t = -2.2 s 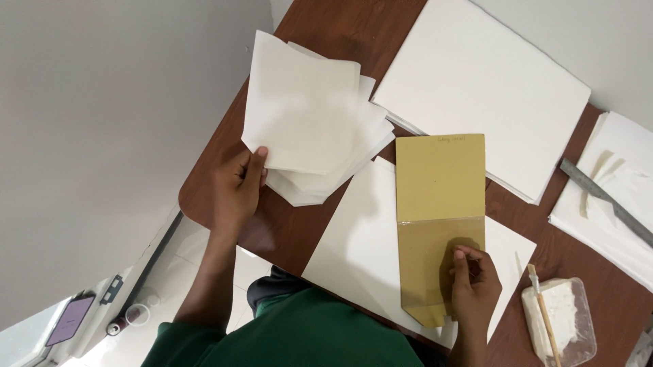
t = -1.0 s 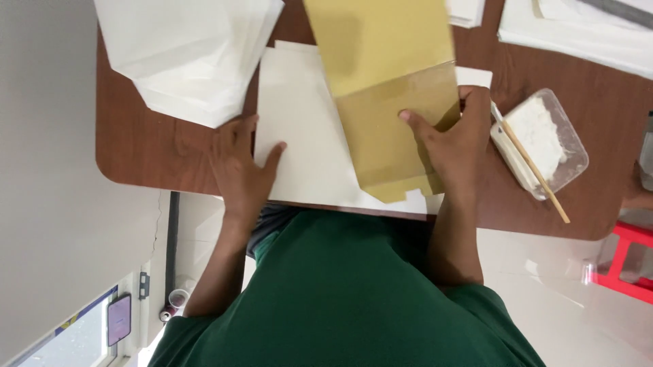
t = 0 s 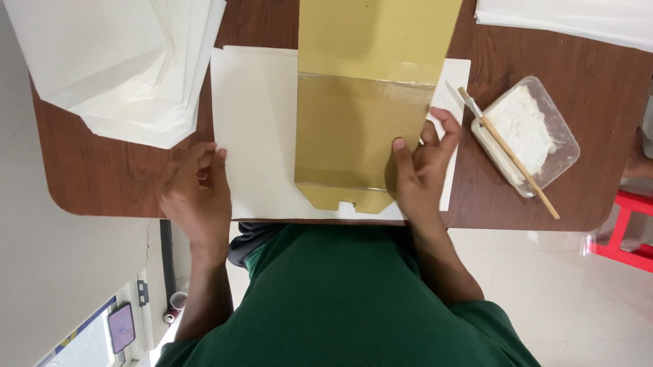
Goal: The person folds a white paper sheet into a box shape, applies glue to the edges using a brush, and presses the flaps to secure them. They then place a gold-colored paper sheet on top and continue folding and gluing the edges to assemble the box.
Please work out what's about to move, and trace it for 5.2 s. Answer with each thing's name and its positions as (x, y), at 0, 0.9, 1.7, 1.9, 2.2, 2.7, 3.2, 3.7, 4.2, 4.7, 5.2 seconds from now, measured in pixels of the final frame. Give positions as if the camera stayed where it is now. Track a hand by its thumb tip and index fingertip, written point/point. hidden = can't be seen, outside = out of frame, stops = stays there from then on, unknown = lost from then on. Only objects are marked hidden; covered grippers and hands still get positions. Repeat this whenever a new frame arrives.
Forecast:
gold cardboard template: (365, 84) (356, 70) (356, 64) stops
white paper sheet: (270, 135) (270, 135) (270, 135) (268, 134) (265, 134) (255, 138) (255, 155) (260, 155) stops
left hand: (215, 151)/(214, 144) (278, 124)/(249, 54) (228, 57)/(229, 65) (234, 76)/(229, 62) (230, 71)/(230, 64) (241, 93)/(241, 80) (263, 113)/(263, 94) (262, 112)/(267, 98) (259, 107)/(270, 95) (261, 105)/(269, 99) (263, 107)/(268, 103)
right hand: (402, 139)/(436, 110) (359, 192)/(361, 166) (367, 184)/(364, 168) (367, 184)/(365, 167) (366, 183)/(365, 167) (328, 165)/(328, 161) (270, 99)/(277, 118) (279, 103)/(284, 122) stops

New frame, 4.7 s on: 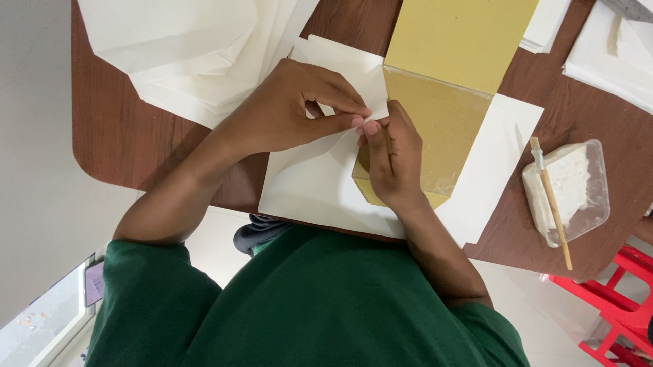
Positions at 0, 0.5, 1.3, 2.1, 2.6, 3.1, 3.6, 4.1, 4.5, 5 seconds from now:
left hand: (363, 121)/(372, 117) (364, 124)/(372, 122) (370, 113)/(373, 118) (366, 109)/(371, 114) (379, 112)/(376, 121) (374, 110)/(375, 120) (370, 110)/(375, 120) (372, 112)/(376, 120) stops
right hand: (373, 121)/(364, 135) (374, 122)/(361, 132) (374, 114)/(370, 128) (373, 117)/(372, 120) (371, 116)/(376, 124) stops

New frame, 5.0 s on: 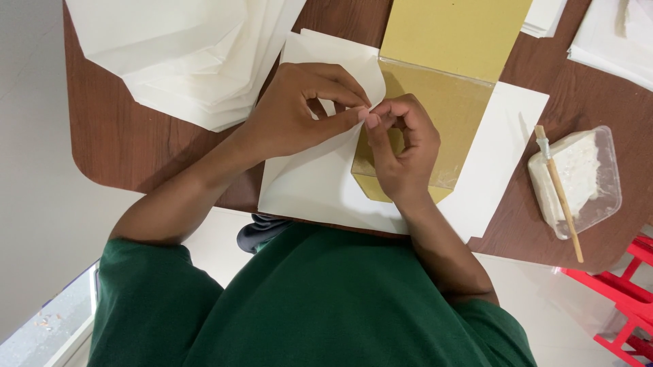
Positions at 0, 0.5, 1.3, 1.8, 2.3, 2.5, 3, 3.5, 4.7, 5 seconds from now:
left hand: (365, 109)/(373, 115) (365, 110)/(371, 115) (378, 110)/(372, 122) (378, 115)/(377, 111) (377, 112)/(373, 116) (374, 109)/(371, 117) (375, 120)/(382, 108) (372, 123)/(382, 109) (373, 118)/(378, 112) (373, 117)/(376, 113)
right hand: (369, 112)/(372, 121) (369, 111)/(371, 119) (373, 115)/(377, 125) (386, 116)/(376, 127) (378, 116)/(373, 128) (378, 116)/(372, 124) stops

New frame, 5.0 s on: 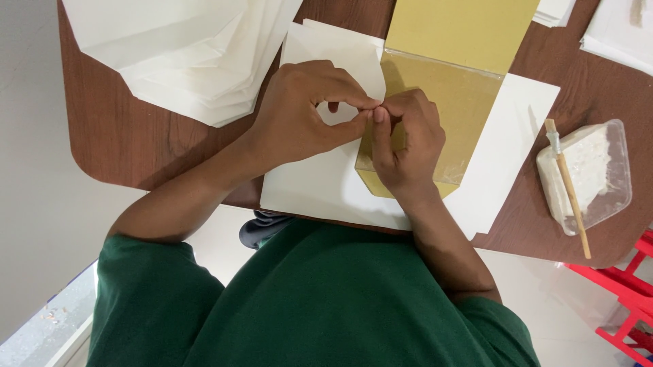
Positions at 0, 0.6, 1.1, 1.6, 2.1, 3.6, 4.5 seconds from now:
white paper sheet: (333, 157) (332, 158) (332, 156) (333, 154) (332, 154) (337, 141) (341, 133)
left hand: (378, 112)/(381, 108) (374, 109)/(377, 107) (371, 109)/(378, 105) (371, 109)/(377, 107) (373, 112)/(377, 105) (380, 103)/(324, 77) (378, 102)/(367, 69)
right hand: (384, 105)/(378, 116) (382, 107)/(375, 115) (384, 107)/(375, 113) (384, 109)/(374, 114) (383, 108)/(374, 115) (387, 101)/(383, 88) (386, 100)/(395, 104)

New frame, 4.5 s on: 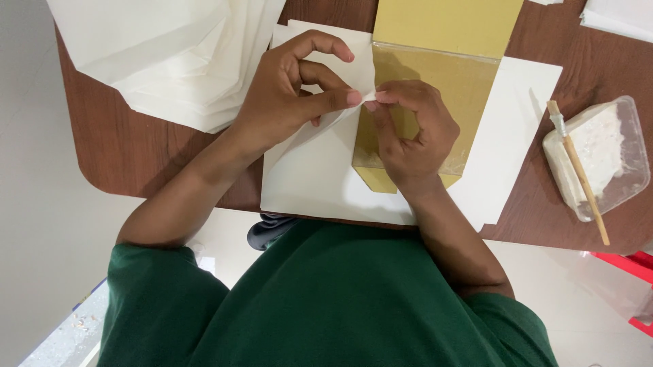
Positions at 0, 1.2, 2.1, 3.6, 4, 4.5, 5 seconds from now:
white paper sheet: (329, 131) (326, 134) (326, 138) (329, 130) (330, 130) (334, 112) (350, 135)
left hand: (362, 96)/(349, 64) (366, 97)/(355, 68) (362, 91)/(346, 67) (361, 84)/(327, 64) (360, 86)/(324, 65) (254, 10)/outside (307, 165)/(302, 146)
right hand: (373, 94)/(380, 97) (364, 94)/(376, 95) (363, 99)/(381, 98) (366, 90)/(370, 91) (373, 93)/(372, 97) (417, 85)/(415, 92) (425, 98)/(430, 99)

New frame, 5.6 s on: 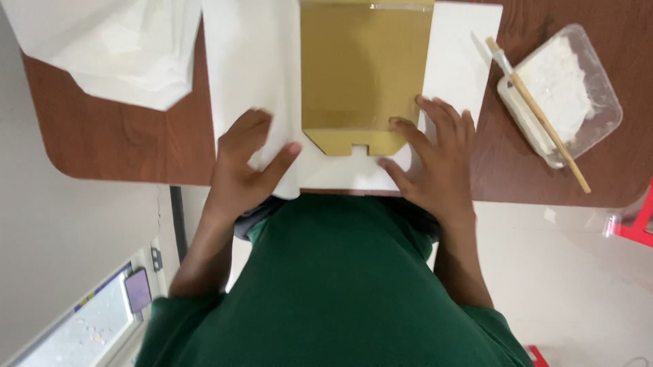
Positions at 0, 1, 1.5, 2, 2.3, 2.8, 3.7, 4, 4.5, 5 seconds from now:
white paper sheet: (281, 87) (332, 75) (353, 84) (353, 86) (352, 87) (361, 102) (359, 94) (365, 90) (332, 125) (332, 125)
left hand: (299, 139)/(283, 147) (339, 137)/(320, 148) (372, 150)/(368, 147) (375, 163)/(369, 157) (384, 177)/(375, 155) (362, 147)/(381, 59) (370, 126)/(395, 43) (369, 135)/(414, 49) (377, 93)/(409, 54) (373, 78)/(402, 41)
right hand: (380, 154)/(395, 122) (389, 152)/(392, 136) (389, 153)/(399, 121) (383, 153)/(387, 131) (385, 152)/(381, 126) (395, 150)/(390, 127) (394, 151)/(396, 127) (400, 149)/(400, 124) (346, 153)/(344, 128) (314, 198)/(303, 169)

